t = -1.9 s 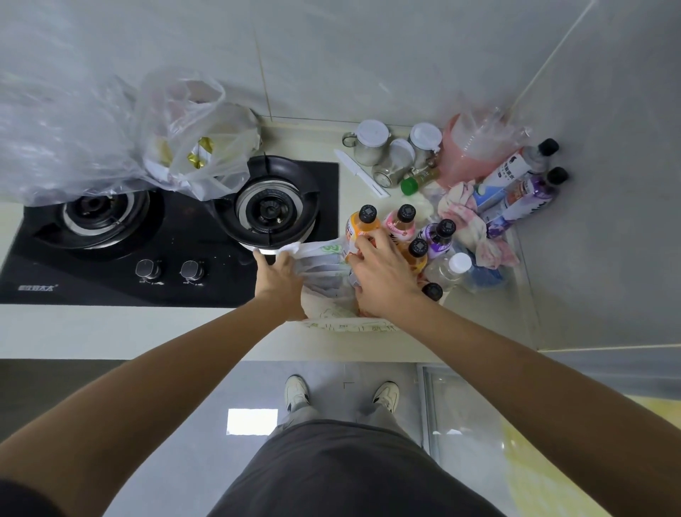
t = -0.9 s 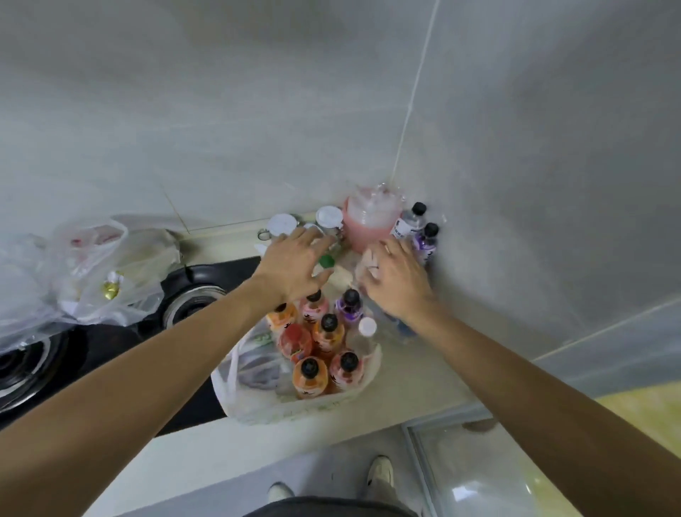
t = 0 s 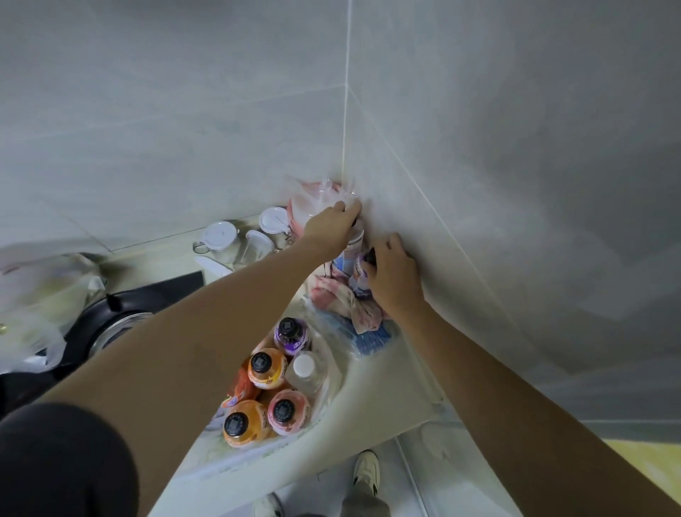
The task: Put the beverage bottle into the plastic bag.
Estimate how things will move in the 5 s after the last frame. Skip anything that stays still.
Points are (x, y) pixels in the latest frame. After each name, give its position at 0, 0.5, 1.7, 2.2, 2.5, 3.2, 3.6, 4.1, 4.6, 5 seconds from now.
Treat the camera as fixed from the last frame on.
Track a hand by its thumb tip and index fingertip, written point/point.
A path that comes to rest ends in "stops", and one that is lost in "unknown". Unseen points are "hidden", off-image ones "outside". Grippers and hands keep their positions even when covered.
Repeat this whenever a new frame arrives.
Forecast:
white and blue labeled bottle: (349, 244) (282, 245) (139, 436) (188, 438) (200, 429) (201, 427) (196, 431) stops
purple labeled bottle: (364, 273) (330, 248) (166, 367) (172, 381) (169, 382) (163, 388) (165, 396) stops
white plastic bag with green print: (275, 405) (275, 405) (275, 405) (275, 405) (275, 405) (275, 405) (261, 394) (260, 390) (260, 393) (266, 393)
left hand: (352, 226)/(348, 216) (277, 210)/(259, 205) (95, 408)/(63, 435) (163, 425)/(139, 439) (181, 428)/(162, 428) (192, 433)/(171, 414) (130, 412)/(140, 420) (175, 416)/(185, 414) (187, 421)/(191, 422) (163, 424)/(162, 435)
right hand: (365, 258)/(376, 256) (322, 228)/(340, 219) (114, 372)/(133, 354) (142, 396)/(147, 366) (148, 393)/(149, 365) (161, 397)/(155, 378) (170, 348)/(176, 334) (313, 306)/(310, 325) (322, 349)/(317, 348) (322, 334)/(323, 341)

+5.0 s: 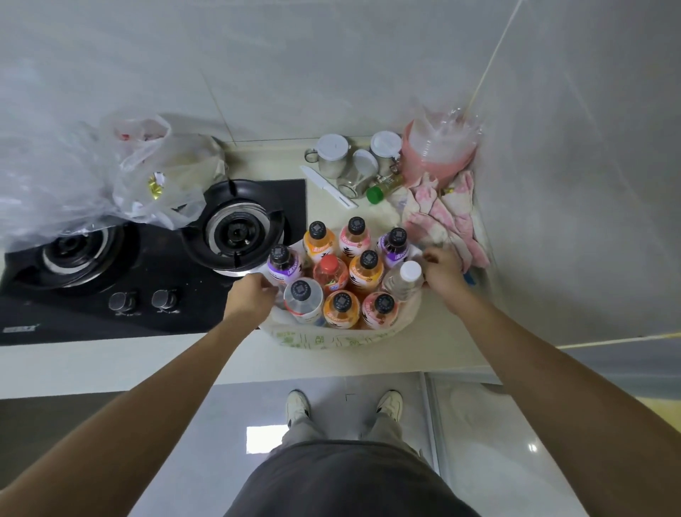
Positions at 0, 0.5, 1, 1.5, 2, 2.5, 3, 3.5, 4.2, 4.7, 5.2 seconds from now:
white plastic bag with green print: (338, 303) (339, 303) (340, 303) (340, 304) (341, 303) (341, 302) (341, 301) (345, 302) (340, 283) (339, 287) (342, 281)
left hand: (271, 290)/(269, 298) (264, 261)/(264, 267) (264, 264)/(260, 265) (264, 269)/(260, 267) (259, 276)/(259, 272) (259, 272)/(259, 267) (249, 266)/(252, 263) (260, 264)/(266, 258) (255, 186)/(276, 178) (268, 162)/(292, 155) (280, 120)/(311, 109)
right hand: (417, 257)/(415, 264) (414, 263)/(408, 257) (417, 265)/(424, 274) (406, 260)/(409, 256) (407, 251)/(412, 251) (435, 235)/(425, 244) (418, 228)/(416, 225) (428, 254)/(419, 240) (406, 159)/(407, 168) (412, 154)/(411, 159) (424, 114)/(427, 139)

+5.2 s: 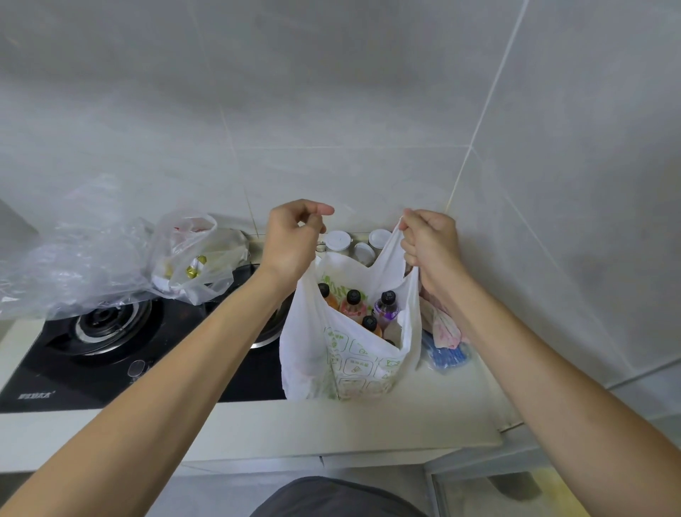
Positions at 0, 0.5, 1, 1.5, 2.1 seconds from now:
white plastic bag with green print: (349, 333) (350, 309) (352, 269) (355, 275) (355, 276)
left hand: (309, 218)/(330, 212) (316, 185)/(331, 181) (332, 147)/(336, 153) (323, 171)/(334, 174) (322, 184)/(331, 179)
right hand: (405, 217)/(408, 232) (399, 195)/(396, 209) (394, 162)/(387, 178) (395, 183)/(394, 201) (390, 196)/(398, 194)

